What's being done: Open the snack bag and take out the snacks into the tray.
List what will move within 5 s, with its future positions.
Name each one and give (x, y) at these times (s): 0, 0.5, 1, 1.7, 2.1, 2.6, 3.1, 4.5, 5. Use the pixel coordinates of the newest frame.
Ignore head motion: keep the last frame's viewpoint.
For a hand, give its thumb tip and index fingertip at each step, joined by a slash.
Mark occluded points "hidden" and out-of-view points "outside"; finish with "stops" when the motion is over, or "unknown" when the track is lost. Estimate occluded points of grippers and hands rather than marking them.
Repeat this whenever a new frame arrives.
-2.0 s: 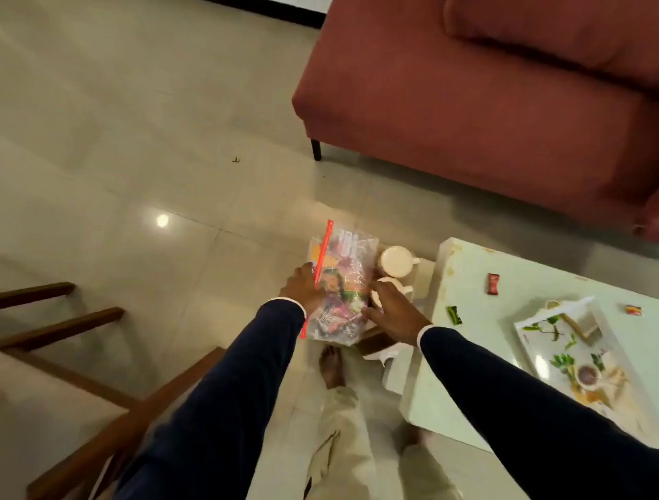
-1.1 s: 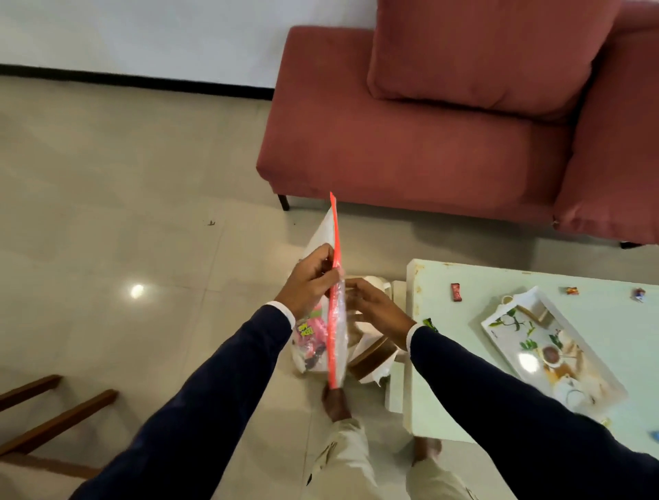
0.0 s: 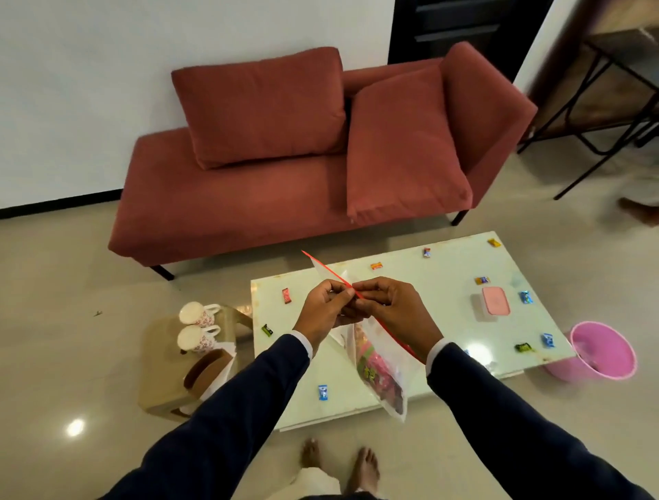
clear zip bag with red seal: (366, 340) (345, 329) (336, 343) (413, 275) (423, 284) (408, 272) (397, 254) hidden (410, 247)
left hand: (350, 290)/(354, 294) (345, 299)/(348, 302) (338, 303)/(343, 306) (379, 281)/(379, 282) (387, 282)/(379, 293) (367, 256)/(375, 271) (335, 258)/(337, 261) unknown
right hand: (356, 299)/(352, 288) (352, 309)/(347, 297) (340, 313)/(337, 301) (445, 248)/(441, 250) (437, 248)/(434, 250) (453, 249)/(444, 243) (388, 236)/(373, 238) unknown

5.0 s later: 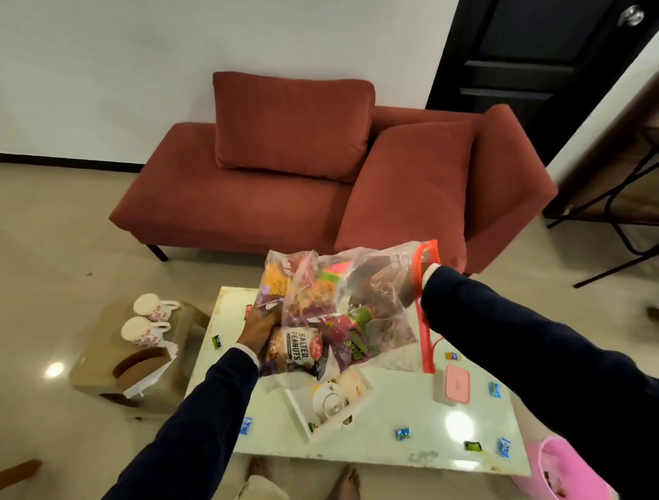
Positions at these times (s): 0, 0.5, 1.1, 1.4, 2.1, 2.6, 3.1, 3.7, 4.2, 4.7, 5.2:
clear zip bag with red seal: (345, 309) (284, 264) (189, 272) (221, 313) (241, 320) (282, 356) (267, 342) (214, 339) (236, 341) (292, 353) (295, 354)
pink snack packet: hidden (212, 212) (268, 259) (269, 312) (230, 306) stops
pink snack packet: (317, 289) (256, 251) (165, 263) (194, 314) (211, 317) (258, 338) (278, 327) (305, 317) (293, 310) stops
maroon and yellow snack packet: (274, 280) (214, 259) (133, 292) (169, 327) (186, 327) (231, 328) (216, 337) (164, 343) (185, 340) (253, 332) (253, 331)
salted peanuts packet: (293, 349) (245, 313) (174, 314) (204, 346) (214, 355) (237, 377) (237, 379) (196, 378) (215, 377) (256, 384) (259, 380)
left hand: (290, 299)/(290, 292) (235, 284)/(237, 276) (152, 301)/(162, 291) (186, 332)/(188, 323) (199, 337)/(205, 328) (233, 350)/(234, 340) (213, 346)/(219, 347) (165, 351)/(176, 349) (184, 350)/(196, 346) (233, 337)/(251, 343) (239, 344)/(251, 346)

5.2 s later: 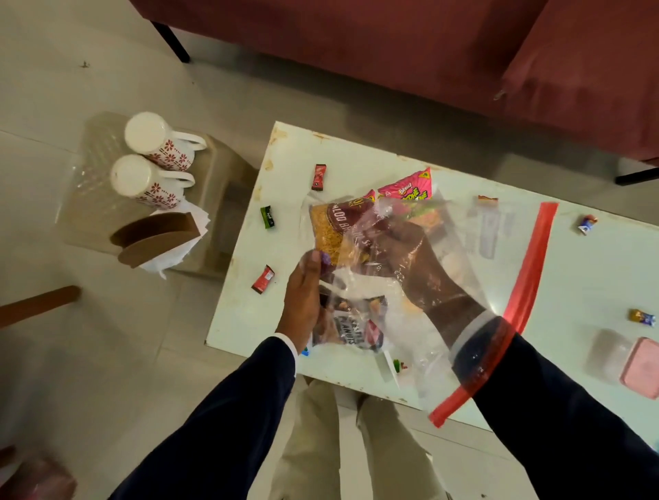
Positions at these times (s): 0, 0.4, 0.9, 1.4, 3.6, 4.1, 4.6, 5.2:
clear zip bag with red seal: (422, 294) (429, 307) (278, 227) (266, 189) (432, 276) (391, 239) (406, 274) (294, 230)
maroon and yellow snack packet: (345, 232) (372, 247) (449, 219) (372, 258) hidden hidden hidden (379, 250)
salted peanuts packet: (350, 323) (323, 315) (243, 272) (227, 252) (369, 274) (374, 253) (343, 276) (444, 250)
left hand: (317, 250)/(336, 257) (289, 234)/(310, 236) (189, 237)/(201, 229) (159, 237)/(186, 218) (340, 222)/(360, 209) (309, 200)/(335, 190) (302, 205)/(317, 209) (190, 196)/(218, 184)
right hand: (367, 231)/(366, 239) (425, 262)/(411, 234) (477, 212)/(465, 209) (381, 254)/(378, 246) (409, 280)/(402, 268) (447, 256)/(433, 252) (389, 273)/(371, 264) (442, 261)/(463, 237)

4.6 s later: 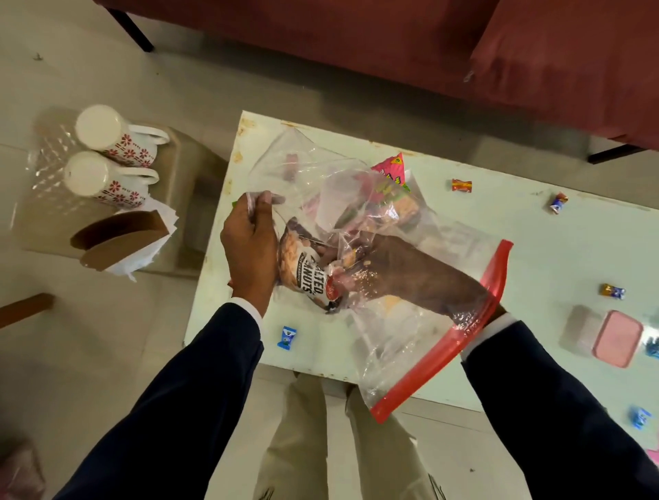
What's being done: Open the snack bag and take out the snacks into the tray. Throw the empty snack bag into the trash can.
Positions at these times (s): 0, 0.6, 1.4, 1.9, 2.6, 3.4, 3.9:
clear zip bag with red seal: (376, 263) (258, 223) (206, 230) (283, 269) (477, 280) outside outside
salted peanuts packet: (314, 268) (415, 236) (407, 223) stops
left hand: (265, 197)/(282, 201) (137, 193)/(172, 179) (115, 219)/(154, 205) (175, 227)/(233, 220) outside/(513, 299) unknown
right hand: (358, 263)/(341, 255) (411, 247)/(432, 222) (409, 224)/(411, 200) (379, 298)/(384, 233) outside unknown

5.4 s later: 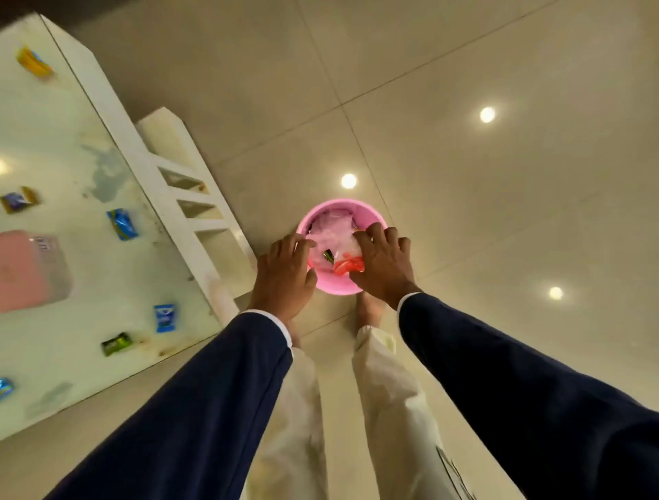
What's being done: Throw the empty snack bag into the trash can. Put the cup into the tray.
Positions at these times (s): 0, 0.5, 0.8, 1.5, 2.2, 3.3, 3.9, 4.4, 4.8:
left hand: (309, 272)/(312, 247) (306, 256)/(305, 232) (312, 266)/(299, 227) outside unknown
right hand: (351, 274)/(360, 238) (363, 260)/(358, 245) (364, 266)/(351, 228) outside unknown

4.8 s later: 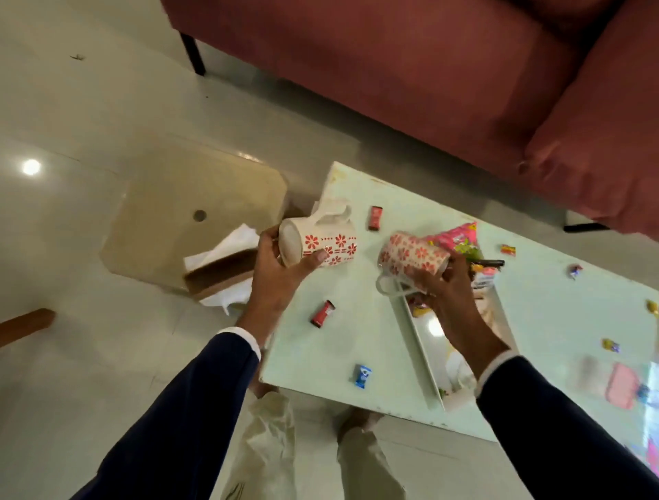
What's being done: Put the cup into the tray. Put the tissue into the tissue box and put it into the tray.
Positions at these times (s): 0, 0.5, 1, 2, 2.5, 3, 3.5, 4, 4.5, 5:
white mug with red flowers: (414, 260) (508, 338) (478, 321) (487, 313) stops
white mug with red flowers: (319, 240) (462, 347) (454, 335) (458, 324) stops
brown woven tissue holder: (219, 274) (219, 274) (219, 274) (229, 267) (223, 258) (138, 263) (227, 268) (378, 307) (470, 337) (502, 362)
white paper tissues: (229, 258) (229, 258) (229, 258) (229, 258) (246, 269) (236, 264) (320, 256) (410, 307) (499, 360) (542, 374)
left hand: (325, 253)/(293, 230) (476, 375)/(471, 326) (457, 357)/(463, 316) (274, 297)/(249, 271) (209, 275)/(193, 264) (113, 280)/(120, 283) (216, 288)/(194, 275) (384, 326)/(378, 299) (490, 368)/(493, 340) (516, 380)/(515, 350)
right hand: (410, 272)/(433, 249) (511, 362)/(519, 322) (491, 342)/(487, 302) (325, 293)/(318, 283) (248, 284)/(259, 266) (232, 274)/(254, 268) (329, 250)/(325, 242) (449, 309)/(424, 304) (536, 385)/(516, 363) (553, 388)/(553, 356)

